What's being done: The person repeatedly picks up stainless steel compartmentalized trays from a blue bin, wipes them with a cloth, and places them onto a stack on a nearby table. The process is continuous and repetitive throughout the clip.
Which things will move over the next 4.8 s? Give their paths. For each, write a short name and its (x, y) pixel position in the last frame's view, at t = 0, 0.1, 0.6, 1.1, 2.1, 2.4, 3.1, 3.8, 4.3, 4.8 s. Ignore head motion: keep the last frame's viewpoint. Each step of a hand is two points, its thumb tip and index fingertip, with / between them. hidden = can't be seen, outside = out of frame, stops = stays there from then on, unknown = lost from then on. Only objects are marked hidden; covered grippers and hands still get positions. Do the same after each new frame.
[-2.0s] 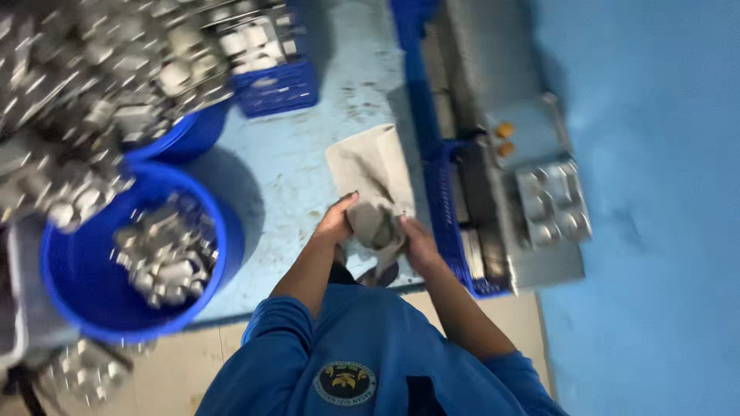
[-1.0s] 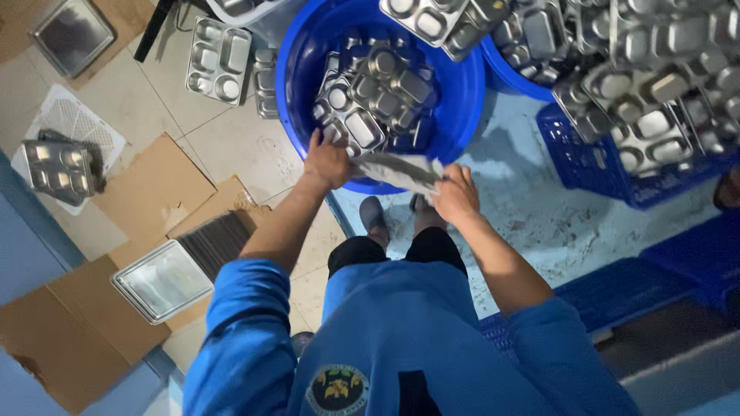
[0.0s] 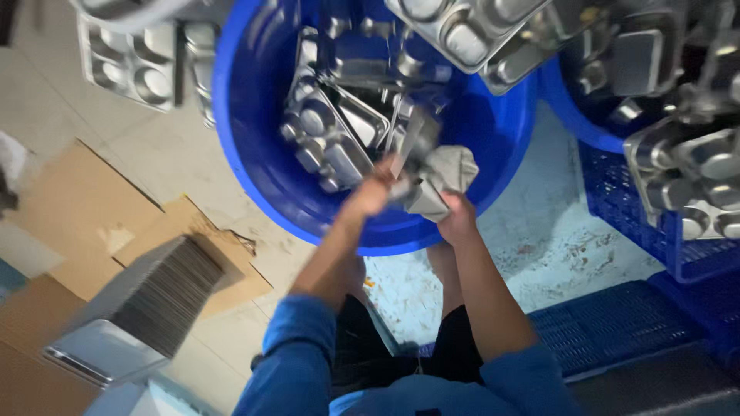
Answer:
light gray cloth: (446, 180) (452, 173) outside outside outside outside outside outside outside hidden
steel compartment tray: (412, 150) (414, 158) (396, 268) outside outside outside outside hidden (637, 415) hidden
left hand: (403, 180)/(411, 158) (422, 219)/(426, 189) (349, 329)/(390, 273) unknown
right hand: (449, 198)/(437, 182) (451, 201)/(440, 183) outside outside outside outside outside unknown

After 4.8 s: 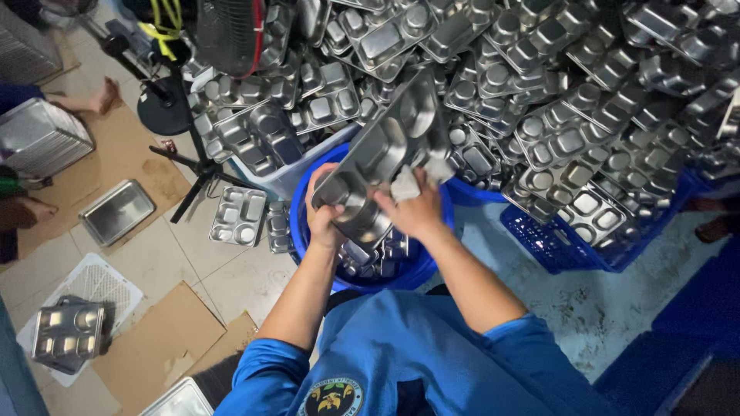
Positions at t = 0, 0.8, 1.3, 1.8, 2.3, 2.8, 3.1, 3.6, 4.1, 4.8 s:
light gray cloth: (416, 179) (451, 196) (489, 264) (489, 349) (461, 332) (424, 245) (398, 238) (421, 254) (551, 355) outside
steel compartment tray: (382, 162) (432, 232) (527, 293) (548, 332) (515, 321) (414, 246) (365, 204) (443, 169) (516, 291) outside
left hand: (335, 211)/(334, 169) (387, 255)/(384, 213) (488, 316)/(470, 276) (493, 359)/(460, 306) (436, 362)/(419, 302) (359, 296)/(354, 248) (297, 247)/(306, 216) (400, 230)/(407, 215) (478, 250)/(477, 256) outside
right hand: (377, 198)/(393, 171) (439, 189)/(446, 174) (469, 294)/(468, 261) (488, 409)/(461, 343) (461, 356)/(448, 325) (400, 260)/(409, 228) (386, 249)/(385, 224) (448, 231)/(444, 224) (537, 346)/(536, 349) outside

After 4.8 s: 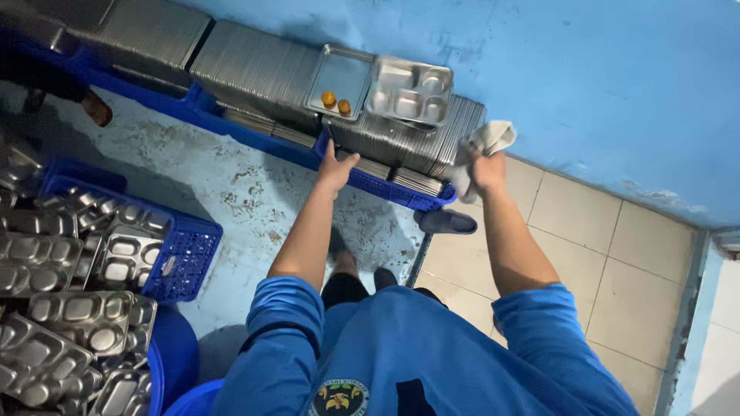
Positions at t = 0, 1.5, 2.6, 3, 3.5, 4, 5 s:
light gray cloth: (483, 150) (278, 392) outside outside outside outside outside
left hand: (357, 157)/(328, 141) outside outside outside outside outside outside
right hand: (465, 146)/(475, 140) (295, 379)/(285, 380) outside outside outside outside outside

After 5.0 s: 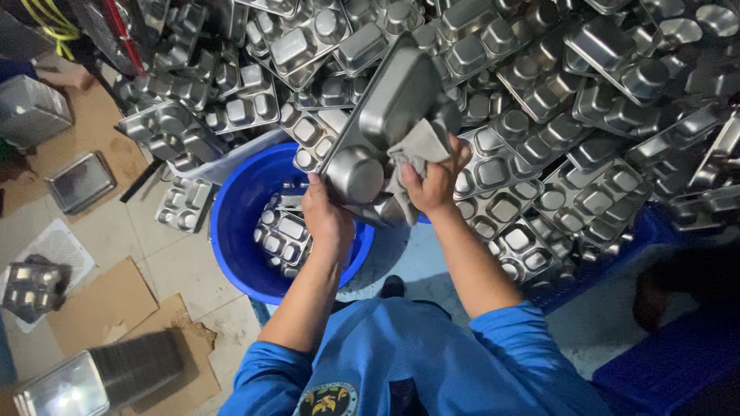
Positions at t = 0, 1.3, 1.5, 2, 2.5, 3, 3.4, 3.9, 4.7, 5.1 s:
light gray cloth: (416, 156) (405, 208) (385, 243) (387, 246) (313, 196) (255, 222) (242, 186) (232, 225) (225, 252) (157, 292)
steel compartment tray: (387, 129) (368, 152) (349, 130) (308, 153) (260, 174) (229, 181) (199, 233) (189, 236) (180, 193) (210, 200)
left hand: (308, 177)/(334, 166) (400, 227)/(377, 225) (382, 237)/(360, 218) (262, 197)/(275, 180) (205, 217)/(216, 197) (170, 232)/(181, 202) (148, 262)/(162, 208) (151, 274)/(165, 217) (115, 226)/(143, 179) (128, 207)/(169, 190)
right hand: (402, 165)/(413, 140) (421, 150)/(396, 146) (385, 182)/(381, 185) (359, 204)/(369, 193) (285, 224)/(292, 196) (244, 236)/(253, 201) (227, 207)/(247, 164) (196, 257)/(220, 213) (222, 306)/(220, 263) (180, 309)/(145, 289)

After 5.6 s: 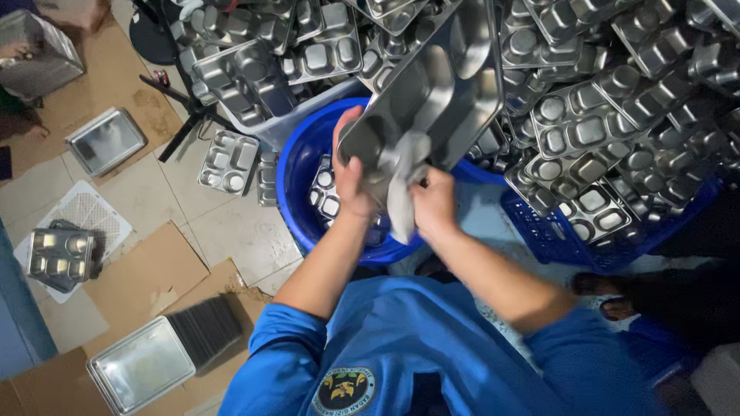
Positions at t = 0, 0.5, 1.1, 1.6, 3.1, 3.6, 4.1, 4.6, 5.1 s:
light gray cloth: (404, 183) (386, 188) (453, 169) (501, 178) (538, 99) (533, 177) (499, 232) (436, 247) (433, 255)
steel compartment tray: (425, 102) (425, 109) (535, 82) (559, 127) outside outside (601, 136) (472, 160) (500, 182)
left hand: (354, 160)/(356, 109) (342, 144)/(352, 116) (423, 187)/(412, 136) (402, 161)/(404, 152) (501, 177)/(511, 144) (524, 120)/(512, 98) (424, 200)/(425, 191) (367, 202)/(371, 197) (402, 180)/(404, 179)
right hand: (404, 180)/(402, 172) (385, 222)/(396, 176) (468, 166)/(451, 152) (486, 186)/(486, 172) (534, 109)/(535, 82) (528, 165)/(538, 154) (506, 203)/(503, 205) (448, 222)/(449, 220) (454, 230)/(451, 244)

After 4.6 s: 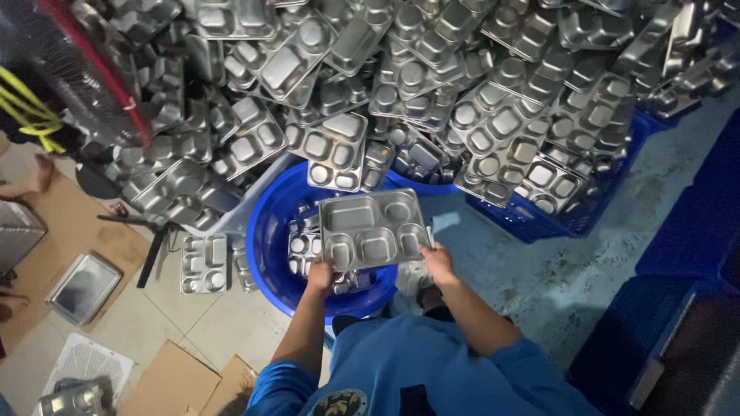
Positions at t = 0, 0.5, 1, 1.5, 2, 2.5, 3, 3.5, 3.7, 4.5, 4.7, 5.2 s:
light gray cloth: (416, 272) (417, 281) outside outside outside outside outside outside outside (298, 287) (288, 255) (305, 247)
steel compartment tray: (373, 229) (409, 238) outside outside outside outside outside hidden hidden hidden hidden hidden
left hand: (334, 257)/(336, 249) (357, 224)/(360, 221) (581, 335)/(580, 333) outside outside outside outside outside outside (261, 330)/(255, 322) (263, 283)/(261, 281) (299, 254)/(296, 255)
right hand: (417, 244)/(418, 241) (426, 249)/(429, 262) outside outside outside outside outside outside/(456, 400) (397, 404)/(385, 384) (325, 250)/(328, 248) (310, 225)/(310, 224) (320, 255)/(320, 255)

